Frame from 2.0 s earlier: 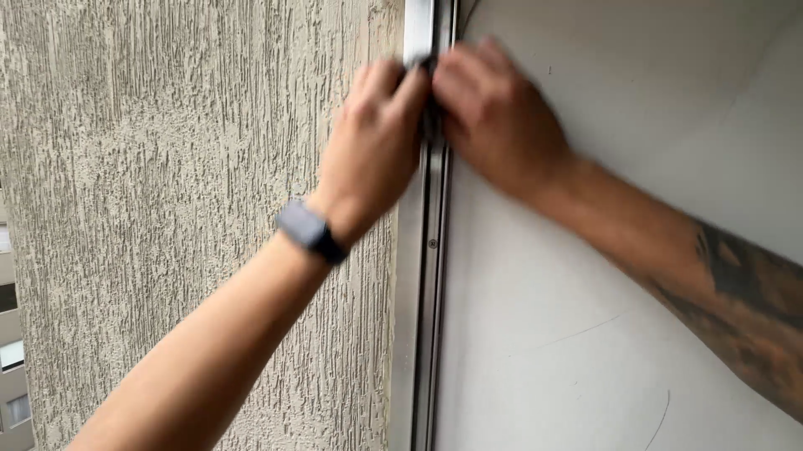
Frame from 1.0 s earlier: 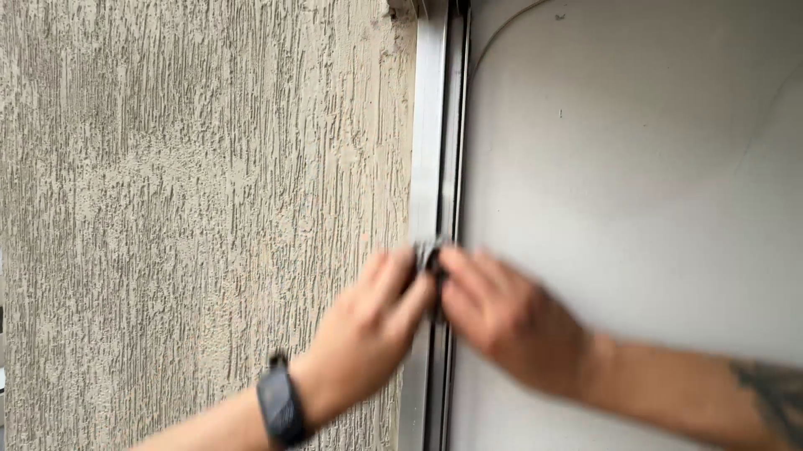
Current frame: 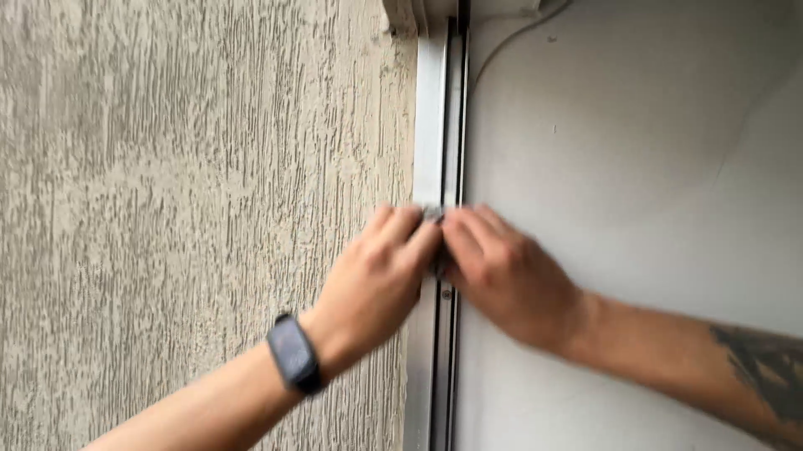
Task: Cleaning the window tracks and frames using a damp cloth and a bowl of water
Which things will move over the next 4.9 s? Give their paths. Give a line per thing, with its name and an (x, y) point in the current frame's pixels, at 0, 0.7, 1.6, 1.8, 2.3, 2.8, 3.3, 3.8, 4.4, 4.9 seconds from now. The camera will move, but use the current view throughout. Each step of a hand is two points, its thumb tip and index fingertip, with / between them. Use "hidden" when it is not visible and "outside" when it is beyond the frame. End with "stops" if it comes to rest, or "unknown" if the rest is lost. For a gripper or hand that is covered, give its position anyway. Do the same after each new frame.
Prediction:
grey cloth: (435, 232) (456, 75) (438, 441) outside outside outside outside outside outside outside
left hand: (414, 251)/(431, 244) (428, 71)/(445, 50) outside outside outside outside outside outside outside unknown
right hand: (446, 253)/(445, 241) (478, 81)/(452, 61) outside outside outside outside outside outside outside outside

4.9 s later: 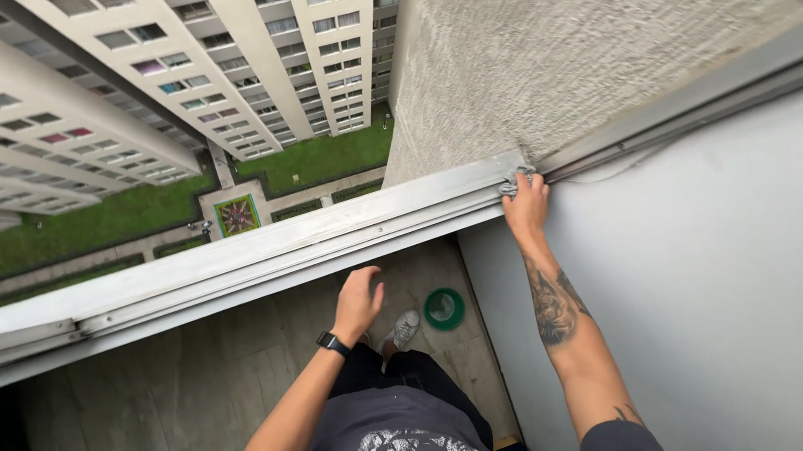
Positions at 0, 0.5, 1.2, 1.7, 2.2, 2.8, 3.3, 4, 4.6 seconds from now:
grey cloth: (514, 183) (403, 217) (199, 305) (422, 225) (407, 227) (146, 310) (185, 303) (500, 199) (322, 254)
left hand: (378, 284)/(379, 269) (283, 310)/(281, 302) (226, 347)/(218, 340) (305, 307)/(298, 301) (280, 322)/(273, 318) (136, 434)/(132, 431) (145, 393)/(141, 390) (305, 281)/(302, 268) (267, 302)/(264, 293)
right hand: (507, 199)/(520, 177) (394, 237)/(395, 235) (215, 301)/(207, 294) (442, 224)/(424, 215) (425, 225)/(407, 217) (164, 301)/(151, 301) (206, 295)/(192, 293) (517, 199)/(506, 190) (339, 252)/(324, 250)

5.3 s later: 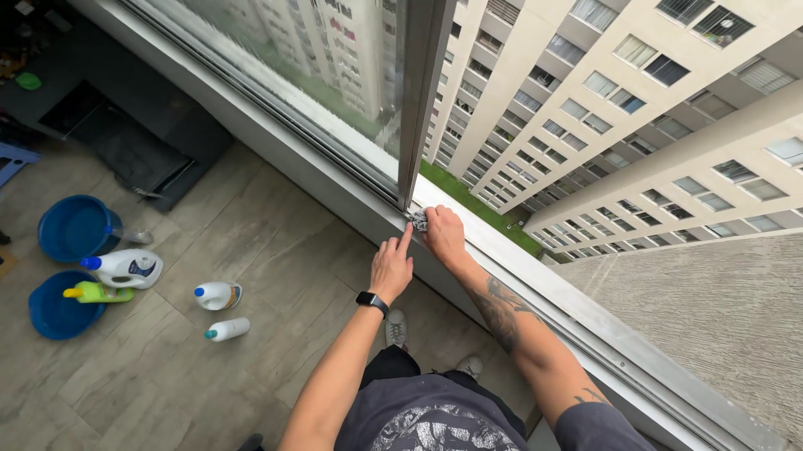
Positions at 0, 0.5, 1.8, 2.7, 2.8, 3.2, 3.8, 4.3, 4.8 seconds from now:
grey cloth: (419, 222) (429, 230) (777, 450) (561, 293) (532, 273) (431, 197) (419, 183) (444, 155) (417, 182)
left hand: (409, 260)/(409, 228) (418, 255)/(423, 228) (625, 400)/(642, 385) (526, 319)/(529, 307) (497, 304)/(498, 291) (386, 225)/(377, 208) (406, 185)/(391, 177) (408, 182)/(397, 171) (403, 213)/(404, 195)
right hand: (428, 229)/(429, 217) (437, 243)/(436, 230) outside (563, 306)/(566, 283) (535, 285)/(538, 263) (434, 201)/(432, 189) (415, 189)/(411, 187) (436, 156)/(445, 126) (401, 187)/(414, 173)

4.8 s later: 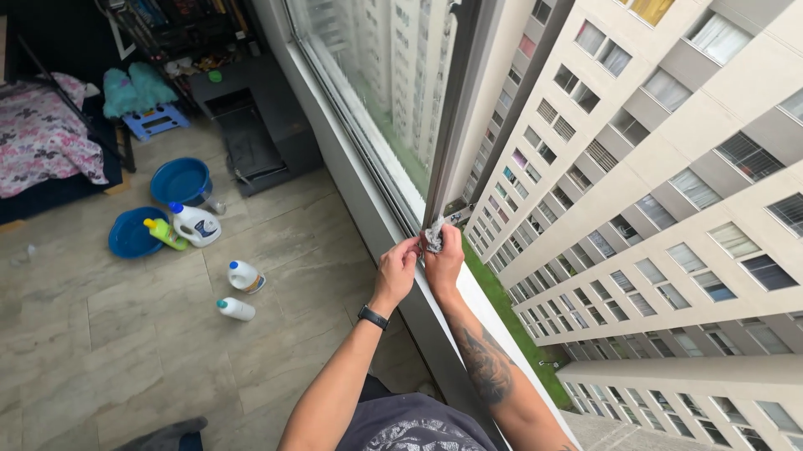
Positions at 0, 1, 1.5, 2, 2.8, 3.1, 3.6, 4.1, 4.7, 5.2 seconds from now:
grey cloth: (435, 234) (425, 254) (426, 224) (442, 162) (419, 228) (454, 161) (449, 218) (427, 203) (435, 222) (473, 71)
left hand: (413, 251)/(420, 238) (412, 257)/(416, 256) (412, 212)/(414, 213) (420, 148)/(425, 146) (413, 210)/(415, 207) (425, 137)/(432, 137) (426, 235)/(423, 221) (404, 201)/(415, 180) (424, 227)/(414, 209) (450, 69)/(430, 21)
right hand: (421, 233)/(436, 227) (413, 258)/(425, 246) (420, 222)/(429, 221) (439, 164)/(451, 164) (430, 228)/(430, 227) (441, 159)/(465, 153) (447, 224)/(460, 207) (415, 203)/(447, 187) (421, 229)/(433, 223) (446, 86)/(474, 76)

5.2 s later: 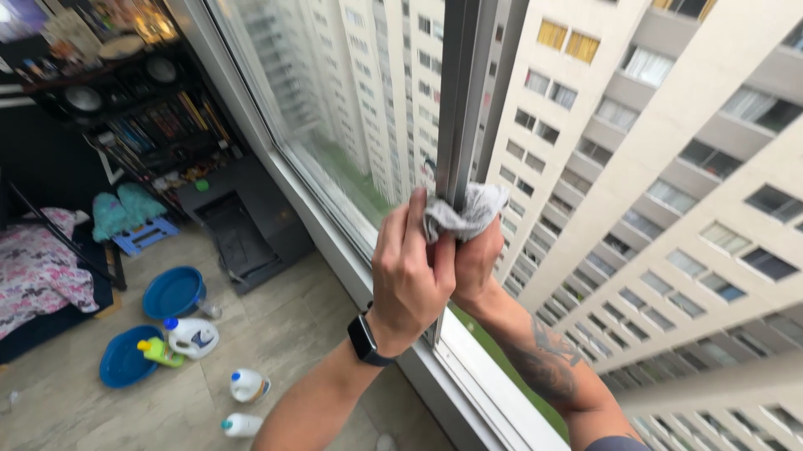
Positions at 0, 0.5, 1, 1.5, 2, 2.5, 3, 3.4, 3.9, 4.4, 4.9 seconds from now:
grey cloth: (465, 212) (456, 277) (484, 144) (469, 276) (451, 346) (471, 345) (462, 296) (458, 319) (480, 368) (483, 357) (482, 355)
metal-framed sliding window pane: (358, 132) (358, 132) (358, 132) (358, 132) (358, 132) (358, 132) (362, 164) (370, 174) (406, 185) (411, 183) (413, 200)
left hand: (448, 227)/(422, 191) (439, 289)/(424, 257) (450, 192)/(433, 118) (449, 300)/(447, 260) (445, 355)/(433, 341) (452, 334)/(456, 327) (438, 300)/(435, 284) (433, 325)/(443, 308) (463, 352)/(465, 341) (456, 351)/(460, 344) (471, 361)/(465, 355)
right hand: (439, 217)/(464, 204) (430, 258)/(430, 240) (448, 170)/(453, 161) (454, 292)/(454, 280) (449, 364)/(445, 344) (457, 342)/(471, 318) (453, 291)/(460, 286) (458, 322)/(464, 310) (495, 358)/(502, 346) (510, 325)/(518, 322) (500, 356)/(504, 347)

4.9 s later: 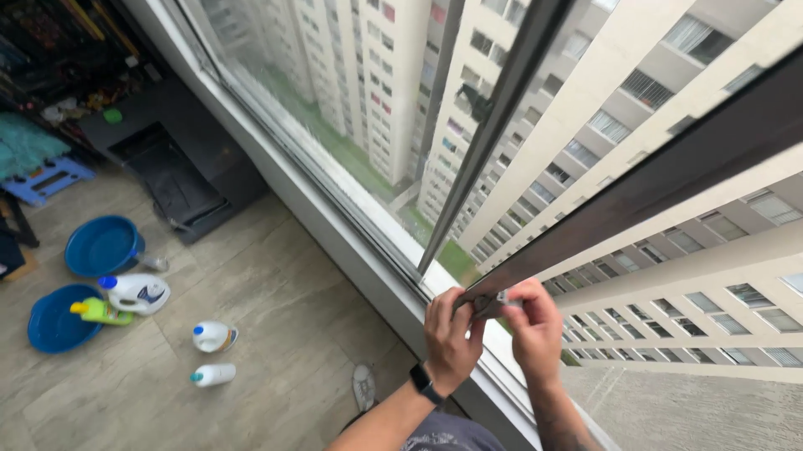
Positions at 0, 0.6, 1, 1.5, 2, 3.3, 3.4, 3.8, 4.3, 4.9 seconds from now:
grey cloth: (491, 306) (487, 311) (481, 306) (460, 302) (458, 298) (464, 276) (471, 270) (512, 222) (626, 116) hidden
metal-framed sliding window pane: (439, 138) (430, 160) (437, 153) (403, 139) (378, 143) (374, 115) stops
left hand: (480, 313)/(474, 307) (465, 309)/(465, 313) (456, 309)/(460, 311) (453, 293)/(447, 302) (453, 302)/(446, 293) (453, 275)/(449, 273) (459, 267)/(453, 266) (507, 220)/(497, 209) (663, 111)/(703, 59) unknown
right hand: (512, 306)/(511, 295) (478, 264)/(430, 262) (469, 260)/(431, 262) (474, 291)/(458, 270) (455, 305)/(461, 286) (458, 270)/(471, 260) (461, 260)/(478, 254) (491, 195)/(524, 195) (607, 42)/(667, 15) outside

